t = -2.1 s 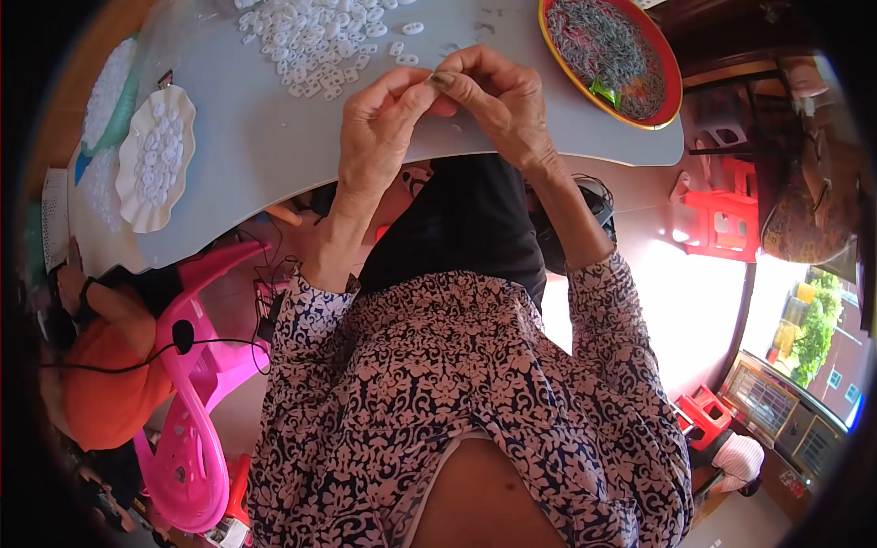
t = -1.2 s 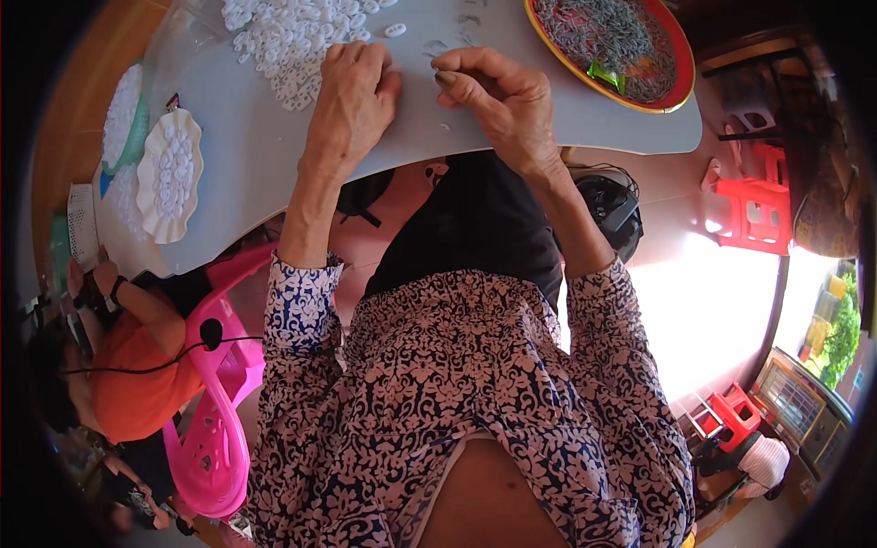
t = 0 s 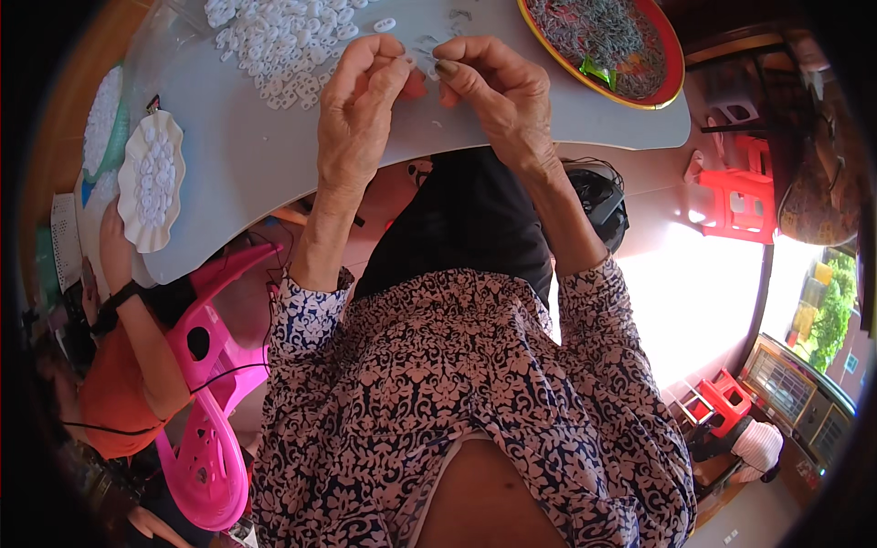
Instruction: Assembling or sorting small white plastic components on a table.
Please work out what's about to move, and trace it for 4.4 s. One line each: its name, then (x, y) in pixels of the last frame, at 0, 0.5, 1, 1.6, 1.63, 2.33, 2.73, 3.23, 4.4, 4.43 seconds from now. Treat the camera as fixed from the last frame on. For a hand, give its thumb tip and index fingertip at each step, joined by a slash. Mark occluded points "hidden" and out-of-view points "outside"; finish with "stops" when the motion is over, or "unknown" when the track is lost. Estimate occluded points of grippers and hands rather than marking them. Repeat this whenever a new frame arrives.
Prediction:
white oval plastic cover: (414, 56) (415, 56) (421, 53) (426, 60) (428, 62) (427, 73) (429, 81) (431, 77) hidden hidden
left hand: (398, 56)/(411, 51) (397, 50)/(410, 57) (404, 50)/(414, 64) (409, 56)/(418, 77) (407, 55)/(417, 79) (406, 69)/(412, 86) (410, 72)/(418, 95) (412, 68)/(421, 93) (369, 65)/(393, 98) (370, 64)/(395, 97)
right hand: (445, 68)/(438, 54) (439, 75)/(434, 55) (441, 75)/(436, 50) (433, 83)/(427, 53) (428, 87)/(424, 56) (416, 96)/(426, 67) (418, 99)/(430, 80) (425, 97)/(430, 79) (363, 22)/(356, 22) (362, 24)/(355, 23)

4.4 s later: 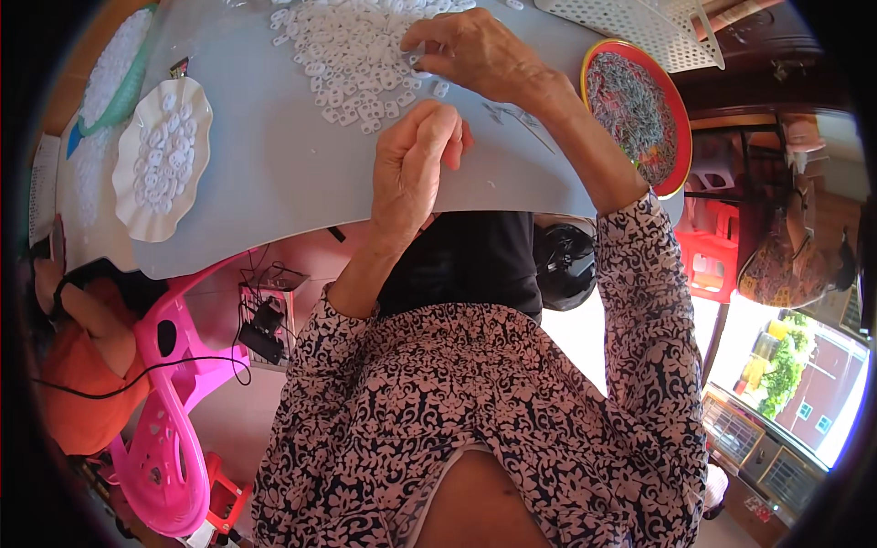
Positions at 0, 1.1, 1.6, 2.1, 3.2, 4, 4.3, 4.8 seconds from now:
white plastic base piece: (411, 60) (457, 101) (456, 104) (457, 108) (474, 131) (479, 134) (477, 134) (480, 121)
left hand: (445, 110)/(457, 146) (452, 97)/(455, 95) (451, 104)/(459, 105) (453, 106)/(461, 106) (467, 122)/(469, 131) (473, 127)/(471, 133) (475, 133)/(474, 138) (460, 103)/(457, 100)
right hand: (429, 57)/(420, 53) (465, 95)/(457, 91) (494, 80)/(490, 77) (491, 68)/(495, 64) (493, 121)/(495, 103) (490, 125)/(484, 128) (485, 124)/(479, 132) (487, 124)/(482, 118)

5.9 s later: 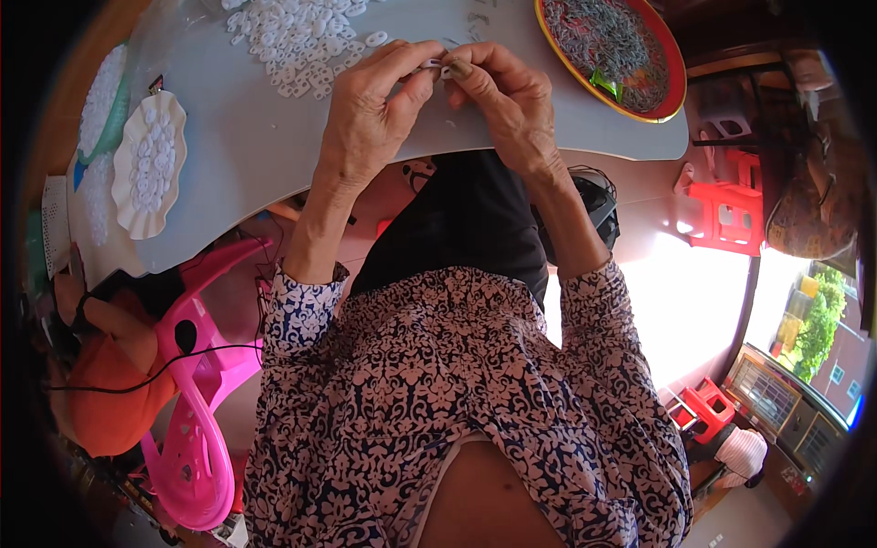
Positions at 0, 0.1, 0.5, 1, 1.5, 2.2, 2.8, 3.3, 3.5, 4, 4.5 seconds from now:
white plastic base piece: (447, 73) (444, 75) (443, 77) (443, 73) (444, 71) (440, 77) (446, 83) (450, 71) outside hidden hidden
white oval plastic cover: (432, 63) (432, 62) (433, 58) (433, 51) (445, 58) (443, 65) (445, 78) (448, 68) outside hidden hidden
left hand: (427, 73)/(437, 52) (429, 72)/(437, 51) (415, 56)/(416, 46) (416, 48)/(423, 44) (431, 49)/(435, 47) (433, 54)/(433, 71) (433, 65)/(430, 89) (438, 62)/(443, 82) (436, 74)/(434, 89) (369, 75)/(387, 95) (376, 74)/(390, 89)
right hand: (455, 66)/(444, 68) (454, 67)/(438, 63) (451, 70)/(445, 53) (451, 70)/(451, 49) (458, 69)/(455, 49) (433, 90)/(438, 59) (431, 93)/(444, 77) (455, 71)/(447, 66) outside (392, 10)/(398, 7) (401, 51)/(389, 48)

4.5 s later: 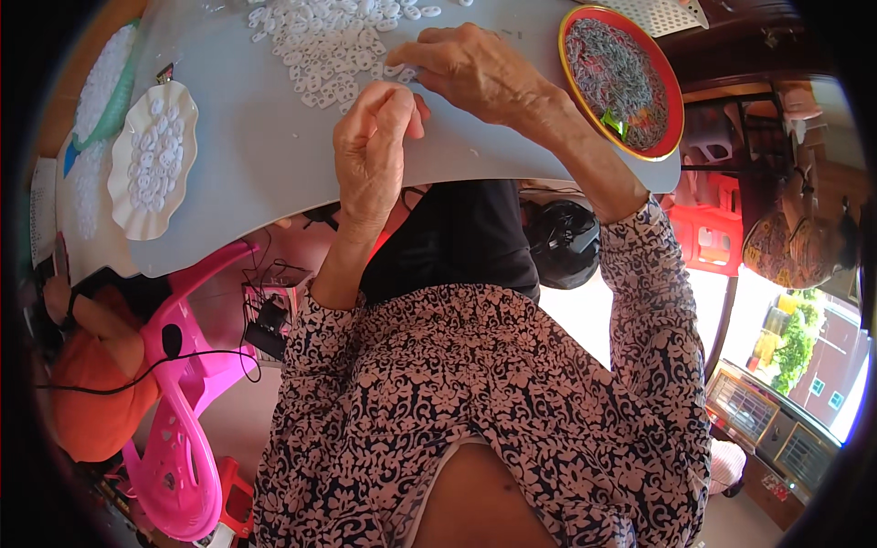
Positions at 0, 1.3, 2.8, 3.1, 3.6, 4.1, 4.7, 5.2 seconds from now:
white plastic base piece: (393, 68) (412, 75) (424, 79) (423, 80) (419, 75) (453, 102) (460, 105) (465, 110)
left hand: (406, 94)/(416, 111) (402, 71)/(412, 70) (416, 79)/(424, 82) (415, 80)/(425, 84) (416, 78)/(424, 85) (444, 95)/(449, 100) (452, 99)/(454, 107) (458, 102)/(458, 108)
right hand: (425, 71)/(412, 67) (427, 63)/(417, 66) (489, 36)/(492, 34) (479, 55)/(486, 50) (468, 63)/(470, 56) (476, 91)/(467, 84) (473, 93)/(470, 74) (478, 94)/(470, 86)

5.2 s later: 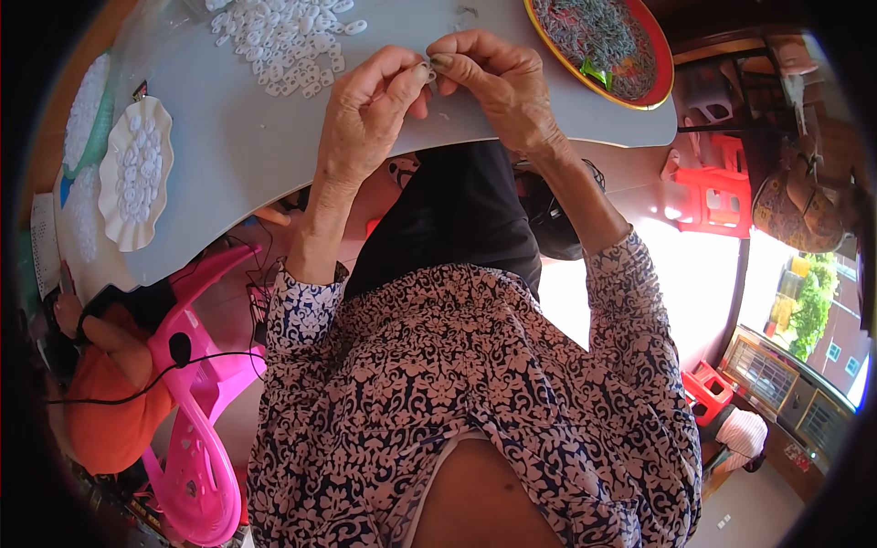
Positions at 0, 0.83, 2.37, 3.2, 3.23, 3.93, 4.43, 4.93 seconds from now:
white oval plastic cover: (356, 26) (356, 26) (413, 42) (423, 54) (424, 55) (427, 55) (428, 64) (430, 57)
left hand: (423, 69)/(426, 76) (429, 67)/(435, 71) (400, 34)/(411, 46) (413, 39)/(402, 55) (416, 41)/(406, 54) (416, 52)/(413, 62) (415, 57)/(415, 65) (418, 48)/(417, 65)
right hand: (444, 58)/(436, 53) (448, 47)/(439, 62) (438, 64)/(433, 53) (431, 74)/(434, 38) (431, 75)/(434, 39) (421, 79)/(425, 47) (420, 84)/(423, 58) (432, 82)/(428, 47)

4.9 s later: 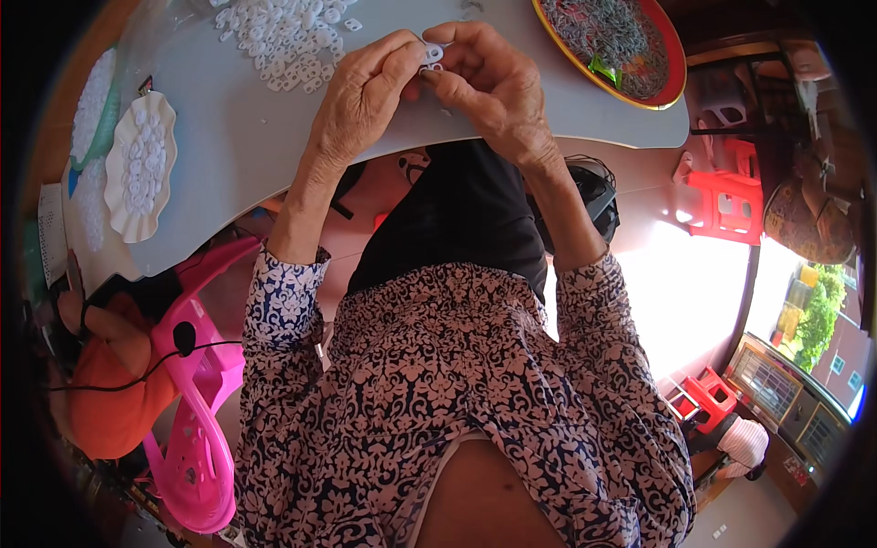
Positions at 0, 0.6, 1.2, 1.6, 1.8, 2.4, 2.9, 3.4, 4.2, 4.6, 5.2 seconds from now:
left hand: (420, 43)/(420, 60) (414, 50)/(413, 62) (415, 48)/(413, 63) (414, 48)/(409, 67) (416, 49)/(414, 66) (419, 56)/(413, 75) (424, 56)/(418, 82) (419, 48)/(417, 75) (406, 64)/(419, 92) (387, 52)/(411, 86) (388, 45)/(413, 83)
right hand: (434, 77)/(430, 42) (424, 80)/(425, 47) (423, 79)/(425, 54) (421, 80)/(421, 53) (413, 87)/(426, 53) (419, 87)/(432, 64) (425, 85)/(441, 68) (431, 70)/(430, 55) outside outside (392, 8)/(384, 0)

